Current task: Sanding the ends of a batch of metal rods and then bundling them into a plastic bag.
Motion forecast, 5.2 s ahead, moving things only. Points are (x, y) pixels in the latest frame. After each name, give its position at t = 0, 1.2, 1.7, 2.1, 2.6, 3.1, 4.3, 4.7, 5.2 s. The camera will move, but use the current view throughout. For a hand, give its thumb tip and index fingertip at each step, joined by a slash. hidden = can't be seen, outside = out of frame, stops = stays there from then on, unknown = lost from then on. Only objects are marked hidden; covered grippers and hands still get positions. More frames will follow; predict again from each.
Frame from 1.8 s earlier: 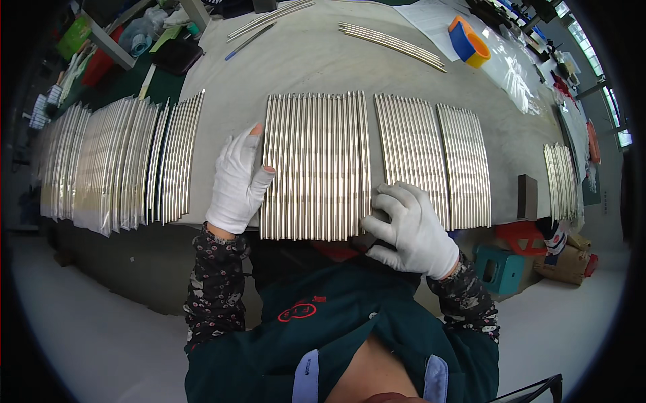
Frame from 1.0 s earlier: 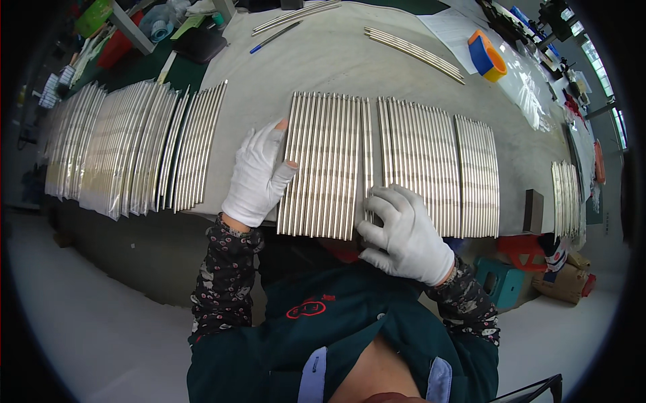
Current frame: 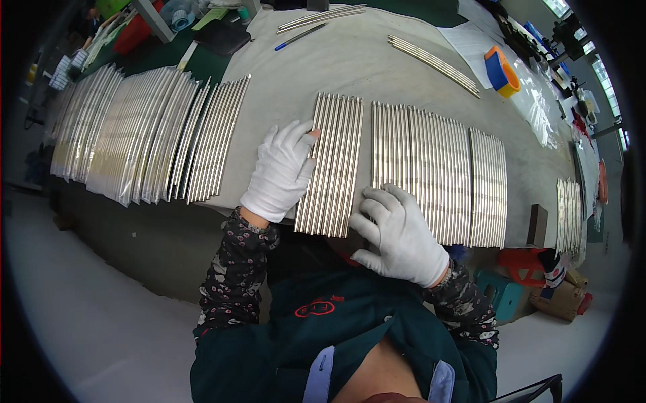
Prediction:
batch of shiny metal rods: (392, 171) (393, 167) (398, 165) (407, 167) (402, 170) (403, 173) (393, 173) stops
left hand: (308, 159)/(314, 133) (305, 160)/(320, 132) (297, 148)/(302, 119) (235, 145)/(221, 145) (311, 171)/(297, 169) (318, 249)/(330, 180) (322, 255)/(356, 188) (330, 252)/(365, 194) (326, 251)/(362, 195)
right hand: (357, 256)/(359, 225) (327, 249)/(326, 214) (311, 246)/(314, 208) (373, 254)/(385, 222) (389, 247)/(401, 215) (337, 251)/(341, 199) (379, 254)/(399, 192) (393, 248)/(411, 191) (391, 248)/(411, 193)

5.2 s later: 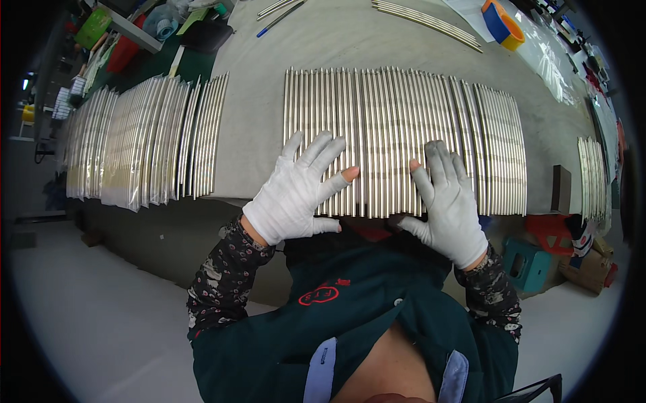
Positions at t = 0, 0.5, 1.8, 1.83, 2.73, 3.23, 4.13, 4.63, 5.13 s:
brown sanding block: (561, 189) (561, 189) (561, 189) (561, 189) (535, 228) (542, 225) (537, 220) (543, 222) (544, 224)
batch of shiny metal rods: (400, 143) (405, 139) (465, 119) stops
left hand: (336, 229)/(364, 168) (340, 228)/(358, 165) (527, 159)/(523, 156) (525, 157)/(522, 154) (519, 155)/(517, 147) stops
right hand: (405, 221)/(417, 160) (358, 219)/(354, 202) (521, 221)/(532, 219) (524, 221)/(535, 219) (512, 237)/(538, 224) (521, 232)/(542, 221) (516, 231)/(538, 217) (520, 230)/(541, 216) (525, 233)/(546, 220)

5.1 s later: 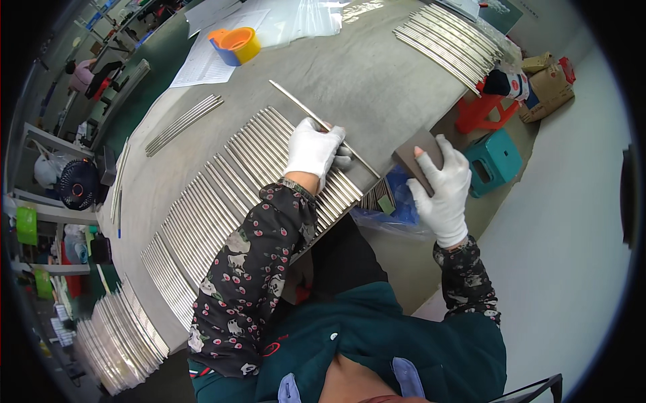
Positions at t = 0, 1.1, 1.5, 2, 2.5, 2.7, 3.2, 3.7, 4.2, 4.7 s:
brown sanding block: (418, 159) (399, 202) (406, 192) (366, 204) (433, 176) (352, 225) (396, 171) (394, 102) stops
batch of shiny metal rods: (227, 195) (234, 197) (233, 195) (230, 199) (231, 216) (230, 219) (248, 221) (232, 233) (233, 232) (223, 242)
single shiny metal rod: (326, 127) (328, 141) (330, 138) (326, 136) (332, 132) (329, 135) hidden hidden hidden hidden
left hand: (340, 129)/(330, 128) (327, 177)/(334, 139) (335, 172)/(338, 136) (337, 170)/(338, 136) (339, 167)/(338, 134) (333, 171)/(333, 131) (205, 224)/(191, 184) (191, 259)/(169, 230) (210, 245)/(194, 213) (225, 257)/(213, 216)
right hand: (413, 183)/(418, 152) (398, 230)/(398, 194) (404, 218)/(408, 183) (373, 229)/(368, 197) (422, 192)/(431, 161) (368, 238)/(358, 210) (400, 182)/(403, 146) (341, 122)/(339, 89) (293, 180)/(285, 131) (298, 296)/(267, 276)

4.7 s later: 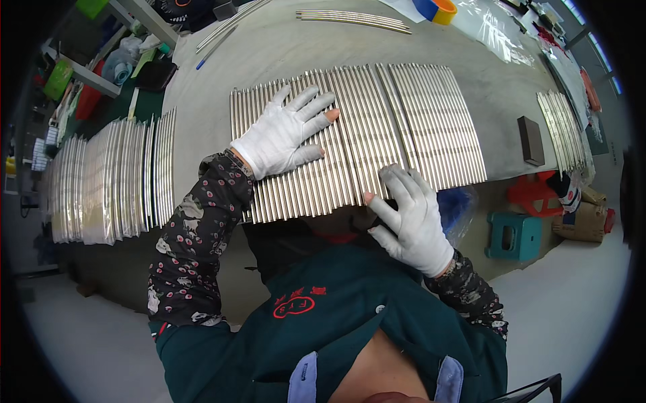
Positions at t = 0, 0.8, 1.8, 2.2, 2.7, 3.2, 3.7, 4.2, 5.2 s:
brown sanding block: (531, 141) (529, 132) (415, 188) (380, 209) (386, 204) (409, 194) (435, 191) (386, 207) (402, 201)
right hand: (376, 233)/(373, 196) (519, 135)/(535, 129) (406, 213)/(418, 172) (380, 236)/(382, 193) (387, 234)/(388, 189) (401, 218)/(410, 179) (425, 217)/(442, 176) (382, 237)/(388, 192) (394, 231)/(402, 187)

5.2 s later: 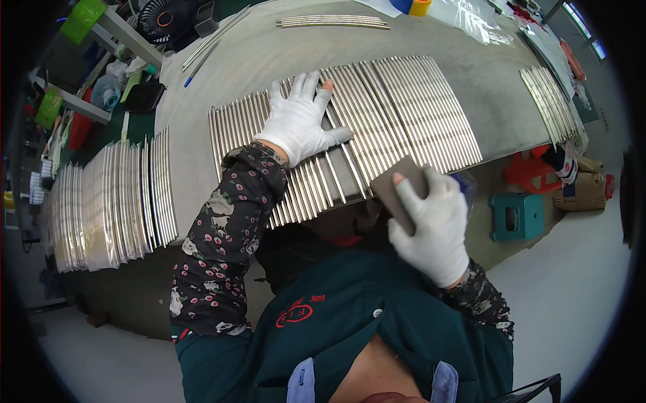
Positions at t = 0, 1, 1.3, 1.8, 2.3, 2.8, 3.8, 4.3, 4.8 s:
brown sanding block: (401, 191) (376, 205) (400, 190) (412, 187) (400, 184) (395, 194) (475, 190) (480, 183) (480, 180)
right hand: (397, 223)/(399, 179) (379, 239)/(373, 198) (400, 222)/(399, 178) (410, 218)/(414, 175) (399, 215)/(400, 171) (396, 225)/(392, 183) (462, 216)/(482, 173) (469, 208)/(489, 168) (471, 205)/(489, 164)

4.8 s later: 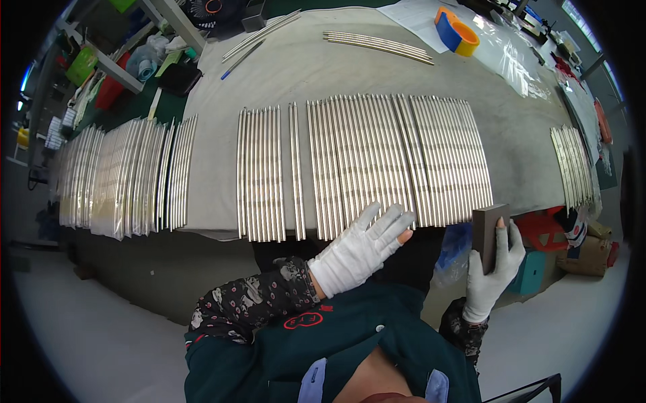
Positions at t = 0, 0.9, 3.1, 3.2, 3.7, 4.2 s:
brown sanding block: (490, 235) (494, 226) (527, 170) stops
left hand: (379, 263)/(407, 229) (376, 272)/(397, 234) (349, 265)/(372, 215) (347, 265)/(371, 216) (360, 267)/(389, 215) (394, 271)/(418, 225)
right hand: (475, 256)/(502, 221) (478, 247)/(505, 211) (387, 244)/(402, 186) (433, 216)/(457, 167) (415, 245)/(433, 195) (436, 235)/(453, 194)

